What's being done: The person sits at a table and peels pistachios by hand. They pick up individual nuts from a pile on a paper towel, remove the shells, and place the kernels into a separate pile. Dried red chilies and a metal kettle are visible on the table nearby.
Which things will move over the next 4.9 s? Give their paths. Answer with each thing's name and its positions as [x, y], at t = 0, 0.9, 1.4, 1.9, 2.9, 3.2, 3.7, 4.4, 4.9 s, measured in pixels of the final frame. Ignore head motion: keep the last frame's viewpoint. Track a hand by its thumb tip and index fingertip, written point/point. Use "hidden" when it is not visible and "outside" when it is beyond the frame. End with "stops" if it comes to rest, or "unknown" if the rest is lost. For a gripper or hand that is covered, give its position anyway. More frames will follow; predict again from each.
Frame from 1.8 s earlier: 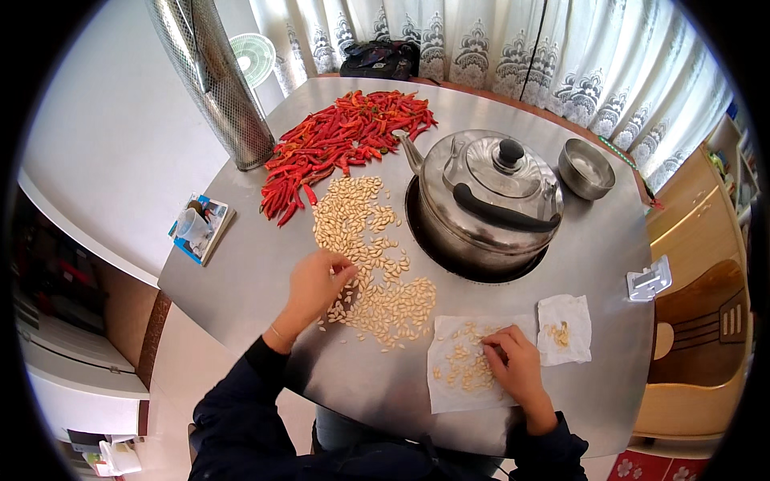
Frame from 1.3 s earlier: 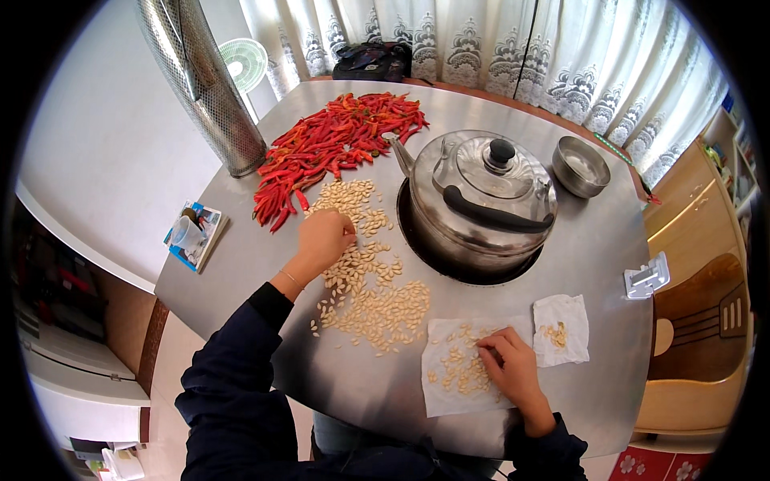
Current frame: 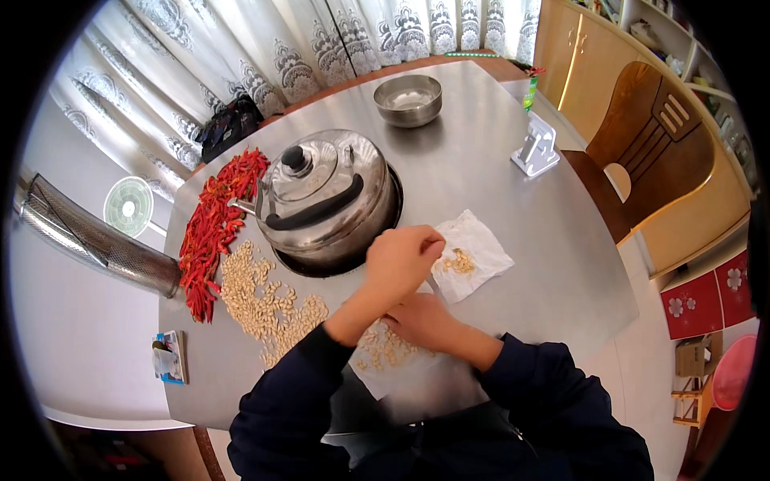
large white paper towel with seeds: [395, 349] [400, 318] [399, 323] [398, 322] [375, 317] stops
left hand: [440, 246]/[439, 243] [412, 347]/[379, 296] [419, 351]/[387, 301] [417, 348]/[386, 300] [384, 327]/[410, 329] [379, 325]/[398, 327] [403, 342]/[399, 327] [409, 349]/[402, 344] [409, 351]/[403, 335]
right hand: [388, 319]/[388, 312] [423, 328]/[420, 320] [426, 333]/[427, 325] [428, 333]/[427, 325] [396, 345]/[390, 336] [402, 344]/[396, 327] [415, 348]/[414, 338] [421, 339]/[422, 328] [420, 336]/[419, 329]

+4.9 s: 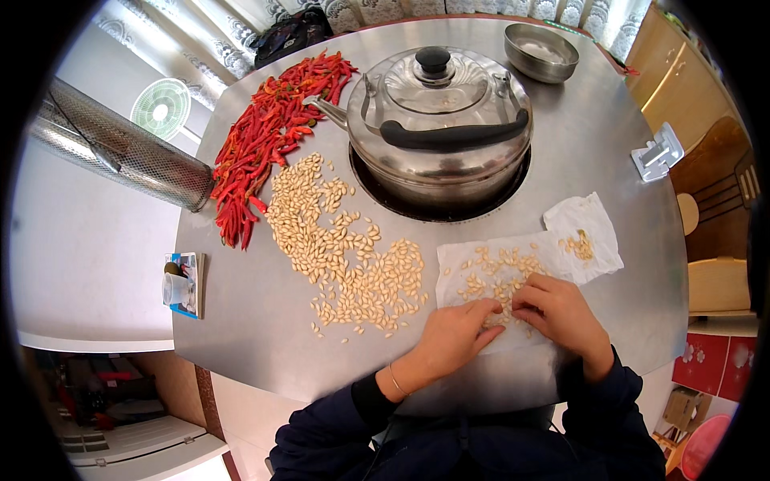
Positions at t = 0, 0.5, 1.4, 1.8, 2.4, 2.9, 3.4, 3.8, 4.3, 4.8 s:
left hand: [499, 330]/[498, 309] [489, 322]/[488, 313] [492, 323]/[492, 313] [489, 323]/[490, 311] [491, 319]/[488, 307] [486, 314]/[484, 316] [469, 300]/[476, 311] [470, 292]/[495, 301] [485, 317]/[483, 306] [490, 314]/[488, 306]
right hand: [518, 315]/[520, 308] [520, 311]/[518, 304] [515, 317]/[517, 311] [520, 308]/[522, 301] [505, 317]/[506, 301] [520, 316]/[522, 308] [522, 297]/[519, 289] [498, 316]/[496, 297] [508, 307]/[513, 298] [507, 305]/[513, 297]

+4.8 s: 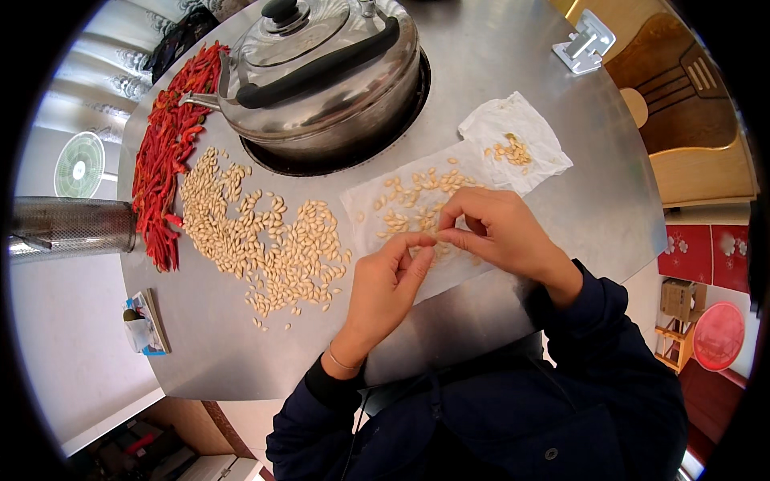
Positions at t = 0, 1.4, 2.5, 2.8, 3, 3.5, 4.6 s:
left hand: [429, 253]/[426, 246] [428, 261]/[415, 256] [423, 260]/[411, 211] [457, 255]/[447, 192] [450, 252]/[448, 191] [446, 245]/[451, 193] [465, 257]/[459, 222]
right hand: [444, 238]/[449, 227] [460, 249]/[463, 240] [460, 213]/[463, 206] [483, 214]/[484, 208] [493, 245]/[493, 239] [478, 259]/[483, 250] [482, 239]/[482, 232]

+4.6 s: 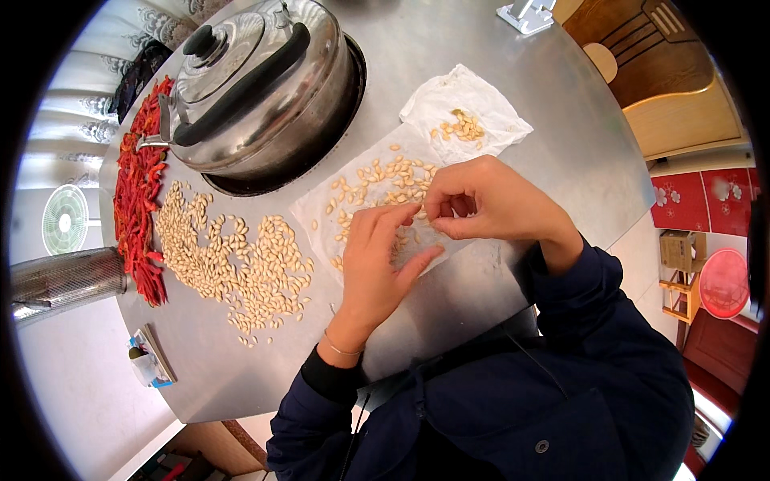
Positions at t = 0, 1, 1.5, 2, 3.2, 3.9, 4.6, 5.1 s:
left hand: [430, 246]/[414, 212] [414, 242]/[409, 237] [415, 240]/[412, 235] [418, 241]/[418, 230] [423, 242]/[421, 235] [376, 233]/[375, 230] [400, 264]/[394, 254] [390, 252]/[382, 251]
right hand: [441, 226]/[439, 218] [452, 247]/[451, 240] [450, 228]/[447, 218] [441, 236]/[439, 226] [443, 237]/[442, 228] [452, 242]/[444, 234] [426, 248]/[424, 238] [425, 251]/[429, 236]

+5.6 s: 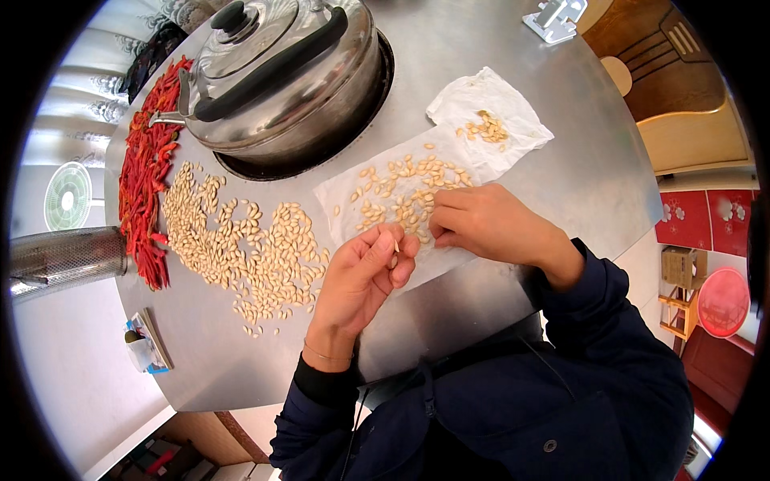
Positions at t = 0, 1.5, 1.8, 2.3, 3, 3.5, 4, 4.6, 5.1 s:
large white paper towel with seeds: [402, 207] [408, 211] [411, 212] [411, 212] [416, 210] [420, 232] [421, 229] [403, 229] [400, 229]
small crumpled tissue with scraps: [488, 121] [488, 121] [488, 121] [488, 121] [488, 121] [511, 115] stops
left hand: [385, 230]/[400, 238] [405, 239]/[429, 243] [390, 235]/[423, 252] [280, 271]/[288, 246] [448, 247]/[405, 183] [430, 274]/[412, 198] [437, 262]/[405, 183] [437, 222]/[398, 163] [447, 228]/[398, 162]
right hand: [441, 244]/[447, 232] [438, 235]/[435, 224] [430, 233]/[416, 227] [449, 190]/[442, 181] [474, 172]/[470, 159] [497, 146]/[496, 136] [434, 188]/[424, 178] [425, 177]/[416, 166] [437, 202]/[434, 190]

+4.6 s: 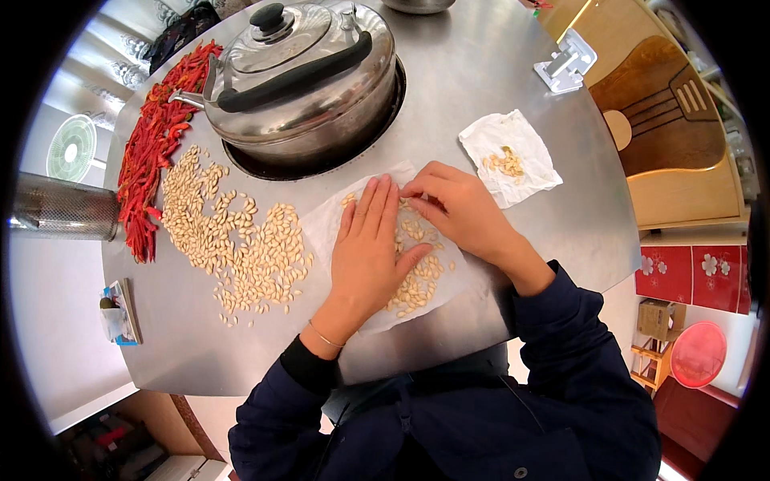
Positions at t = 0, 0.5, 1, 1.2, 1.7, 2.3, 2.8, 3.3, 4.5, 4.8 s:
left hand: [420, 246]/[393, 185] [428, 253]/[393, 185] [429, 253]/[399, 185] [429, 253]/[414, 189] [431, 252]/[417, 189] [432, 255]/[416, 188] [440, 276]/[417, 188] [436, 277]/[415, 188] [438, 287]/[415, 188] [439, 293]/[414, 187]
right hand: [416, 202]/[409, 190] [423, 228]/[422, 215] [435, 212]/[430, 202] [433, 211]/[429, 200] [438, 223]/[436, 214] [431, 221]/[430, 212] [425, 243]/[422, 231] [434, 260]/[420, 232] [436, 274]/[420, 254] [434, 279]/[422, 261]

